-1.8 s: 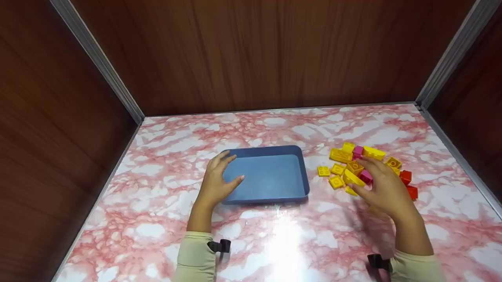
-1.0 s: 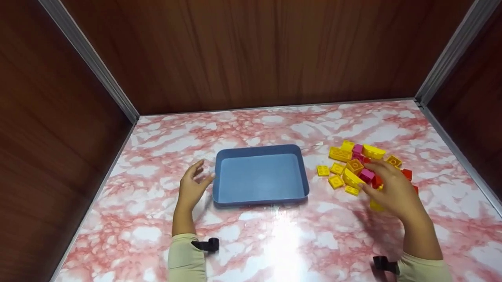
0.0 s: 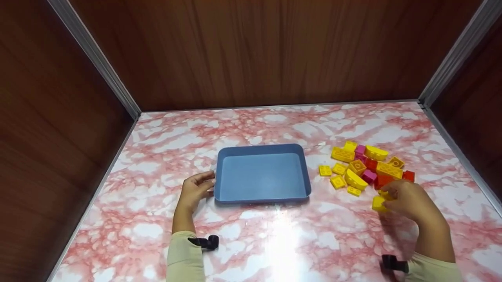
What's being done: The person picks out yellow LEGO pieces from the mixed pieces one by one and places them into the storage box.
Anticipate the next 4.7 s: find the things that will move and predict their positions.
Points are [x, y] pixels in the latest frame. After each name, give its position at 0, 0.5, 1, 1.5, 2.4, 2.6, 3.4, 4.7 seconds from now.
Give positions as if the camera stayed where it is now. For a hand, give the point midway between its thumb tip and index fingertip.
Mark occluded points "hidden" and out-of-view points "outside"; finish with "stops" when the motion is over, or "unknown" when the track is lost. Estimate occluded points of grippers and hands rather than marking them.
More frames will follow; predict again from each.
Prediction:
yellow sloped brick: [380, 204] [379, 204] [378, 203] [364, 189] [319, 171] [308, 170] [279, 157] [280, 167]
right hand: [384, 198] [381, 203] [379, 202] [367, 187] [322, 170] [312, 169] [283, 155] [301, 163]

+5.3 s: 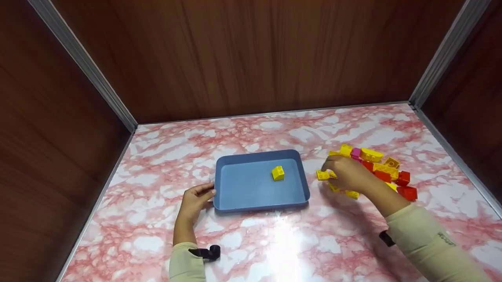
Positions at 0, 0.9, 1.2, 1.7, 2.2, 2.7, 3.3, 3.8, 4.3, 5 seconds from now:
yellow curved brick: [351, 181] [351, 181] [349, 182] [348, 180] [337, 171] [317, 173] [285, 187] [278, 194] [281, 194] [282, 194]
right hand: [328, 175] [358, 181] [358, 183] [359, 180] [346, 171] [324, 174] [294, 184] [286, 189] [287, 188] [311, 172]

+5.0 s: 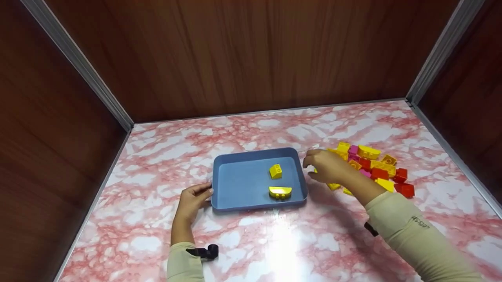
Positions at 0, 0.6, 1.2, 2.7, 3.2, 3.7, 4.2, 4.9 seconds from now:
flat square yellow brick: [320, 172] [320, 172] hidden [296, 158] [286, 161] [288, 166] [290, 172] [290, 172]
right hand: [309, 170] [316, 169] [314, 172] [298, 158] [288, 160] [289, 167] [288, 162] [313, 169]

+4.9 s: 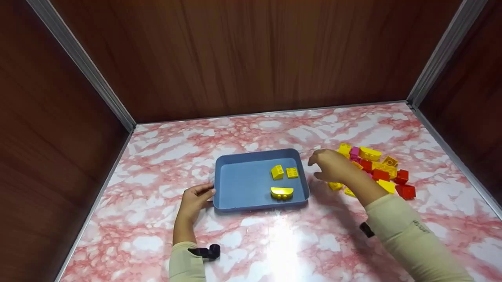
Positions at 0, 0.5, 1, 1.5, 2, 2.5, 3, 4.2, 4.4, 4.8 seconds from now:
thin yellow brick: [349, 193] [349, 193] [349, 193] [349, 193] [349, 192] [342, 188] [328, 182] [294, 179] [294, 183] [298, 189]
right hand: [315, 169] [328, 175] [340, 185] [348, 192] [348, 192] [343, 188] [328, 180] [293, 177] [293, 178] [298, 172]

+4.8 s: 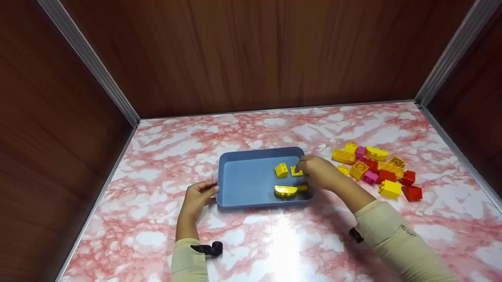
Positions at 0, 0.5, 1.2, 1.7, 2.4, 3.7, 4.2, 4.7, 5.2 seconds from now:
square yellow brick: [339, 183] [339, 183] [339, 183] [338, 183] [337, 183] [335, 178] [322, 174] [303, 172] [295, 177]
right hand: [303, 171] [315, 173] [333, 180] [339, 185] [338, 185] [333, 179] [321, 176] [304, 173] [295, 177]

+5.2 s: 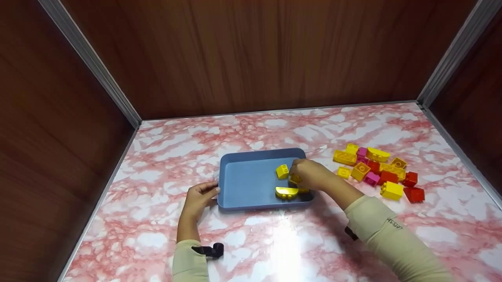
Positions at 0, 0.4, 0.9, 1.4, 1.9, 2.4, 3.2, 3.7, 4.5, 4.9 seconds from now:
orange-yellow cube brick: [360, 172] [360, 172] [360, 172] [360, 172] [360, 171] [360, 171] [359, 171] [358, 169] [341, 167] [328, 168]
right hand: [296, 178] [293, 180] [302, 176] [322, 174] [349, 170] [361, 168] [358, 168] [358, 166] [340, 163] [327, 166]

